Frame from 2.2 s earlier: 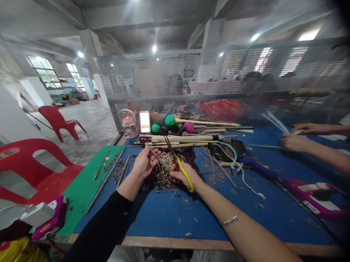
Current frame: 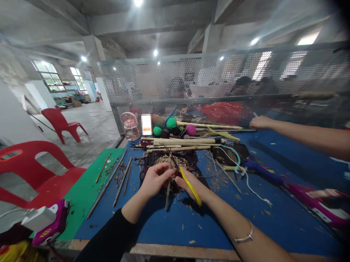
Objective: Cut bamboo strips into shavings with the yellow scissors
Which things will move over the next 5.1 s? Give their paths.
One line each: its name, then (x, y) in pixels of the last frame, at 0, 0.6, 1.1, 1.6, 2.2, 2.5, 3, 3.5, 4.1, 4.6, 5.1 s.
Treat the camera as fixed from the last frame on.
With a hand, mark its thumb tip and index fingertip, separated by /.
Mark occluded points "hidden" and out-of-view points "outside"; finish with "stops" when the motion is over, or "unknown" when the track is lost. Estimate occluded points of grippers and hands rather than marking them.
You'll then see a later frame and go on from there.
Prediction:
yellow-handled scissors: (182, 173) (182, 173) (184, 171) (182, 172) (185, 165) (192, 160) (181, 174) (180, 175) (179, 177) (180, 175) (181, 173)
thin brown bamboo strip: (168, 188) (166, 192) (163, 189) (160, 193) (147, 154) (182, 185) (171, 190) (172, 193) (173, 194) (173, 192) (169, 190)
left hand: (173, 171)/(174, 168) (173, 172)/(175, 172) (169, 172)/(172, 169) (172, 174)/(174, 177) (154, 159)/(153, 157) (180, 190)/(188, 190) (172, 170)/(175, 173) (172, 170)/(174, 175) (173, 171)/(174, 181) (171, 170)/(173, 174) (170, 169)/(173, 174)
right hand: (174, 179)/(172, 174) (176, 174)/(180, 185) (179, 172)/(185, 186) (177, 174)/(180, 184) (179, 166)/(184, 176) (180, 165)/(181, 170) (169, 180)/(175, 177) (171, 187)/(174, 174) (169, 186)/(175, 177) (171, 181)/(174, 181) (177, 176)/(176, 188)

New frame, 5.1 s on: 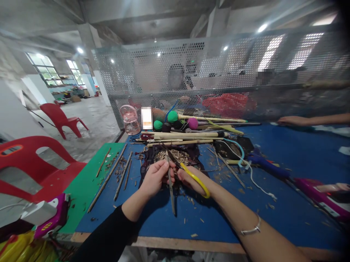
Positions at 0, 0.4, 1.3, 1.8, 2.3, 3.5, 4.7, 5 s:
thin brown bamboo strip: (171, 185) (170, 186) (172, 184) (172, 187) (173, 190) (171, 189) (167, 179) (173, 185)
right hand: (179, 171)/(178, 182) (175, 171)/(174, 183) (169, 179)/(176, 176) (172, 176)/(177, 177) (170, 176)/(175, 178) (171, 181)/(177, 170) (175, 171)/(181, 174) (172, 181)/(176, 167)

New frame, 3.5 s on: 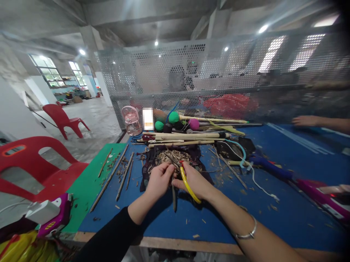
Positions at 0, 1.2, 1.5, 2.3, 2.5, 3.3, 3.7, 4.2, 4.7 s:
thin brown bamboo strip: (173, 189) (168, 180) (174, 186) (171, 186) (166, 183) (170, 184) (173, 184) (170, 182) (169, 183)
left hand: (175, 165)/(174, 174) (168, 160)/(172, 164) (173, 163)/(174, 168) (171, 162)/(174, 171) (169, 161)/(174, 166) (172, 163)/(175, 167) (172, 163)/(174, 170) (171, 163)/(173, 172) (175, 165)/(176, 172)
right hand: (173, 181)/(179, 171) (176, 172)/(183, 175) (174, 181)/(177, 168) (174, 175)/(178, 179) (176, 174)/(181, 178) (174, 173)/(178, 179) (172, 183)/(177, 172) (174, 175)/(177, 179) (175, 174)/(181, 174)

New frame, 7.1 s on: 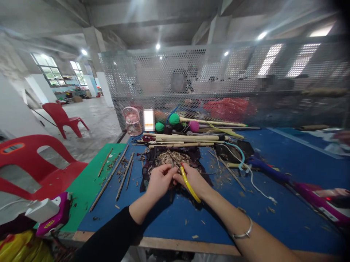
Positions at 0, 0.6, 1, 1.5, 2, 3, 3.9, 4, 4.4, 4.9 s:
left hand: (178, 169)/(176, 176) (172, 163)/(175, 167) (174, 166)/(177, 169) (172, 165)/(174, 174) (177, 168)/(175, 171) (172, 165)/(174, 167) (171, 165)/(172, 173) (173, 166)/(173, 173) (172, 166)/(172, 174) (170, 162)/(171, 165)

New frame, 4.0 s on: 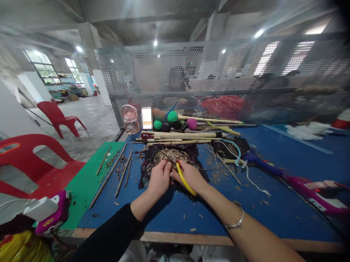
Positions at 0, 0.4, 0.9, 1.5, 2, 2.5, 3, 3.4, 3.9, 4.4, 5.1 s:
thin brown bamboo strip: (169, 174) (169, 174) (169, 175) (170, 166) (171, 166) hidden hidden hidden hidden hidden hidden
left hand: (171, 162)/(172, 170) (170, 162)/(171, 170) (169, 158)/(169, 162) (172, 160)/(170, 162) (173, 162)/(170, 163) (172, 162)/(171, 164) (172, 162)/(169, 165) (175, 164)/(172, 167) (172, 161)/(172, 167) (169, 158)/(170, 158) (172, 162)/(175, 172)
right hand: (170, 173)/(177, 170) (169, 172)/(175, 174) (174, 169)/(180, 173) (171, 178)/(174, 163) (169, 180)/(175, 166) (171, 174)/(177, 169) (172, 173)/(178, 172) (171, 175)/(178, 168) (177, 171)/(178, 176) (175, 168)/(182, 169) (173, 179)/(179, 164)

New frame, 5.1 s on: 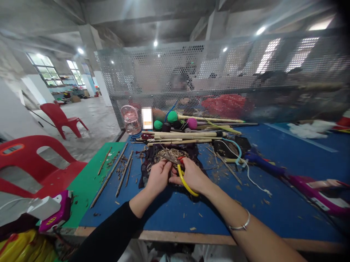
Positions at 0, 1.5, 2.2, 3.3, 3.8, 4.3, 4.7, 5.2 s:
left hand: (172, 162)/(175, 171) (172, 164)/(172, 172) (170, 162)/(171, 171) (174, 166)/(177, 171) (172, 164)/(175, 168) (173, 164)/(173, 174) (170, 160)/(174, 162) (169, 158)/(167, 161)
right hand: (173, 179)/(179, 164) (171, 172)/(174, 168) (171, 172)/(178, 152) (172, 177)/(174, 160) (170, 176)/(175, 162) (169, 177)/(178, 168) (175, 168)/(182, 170) (171, 174)/(175, 165)

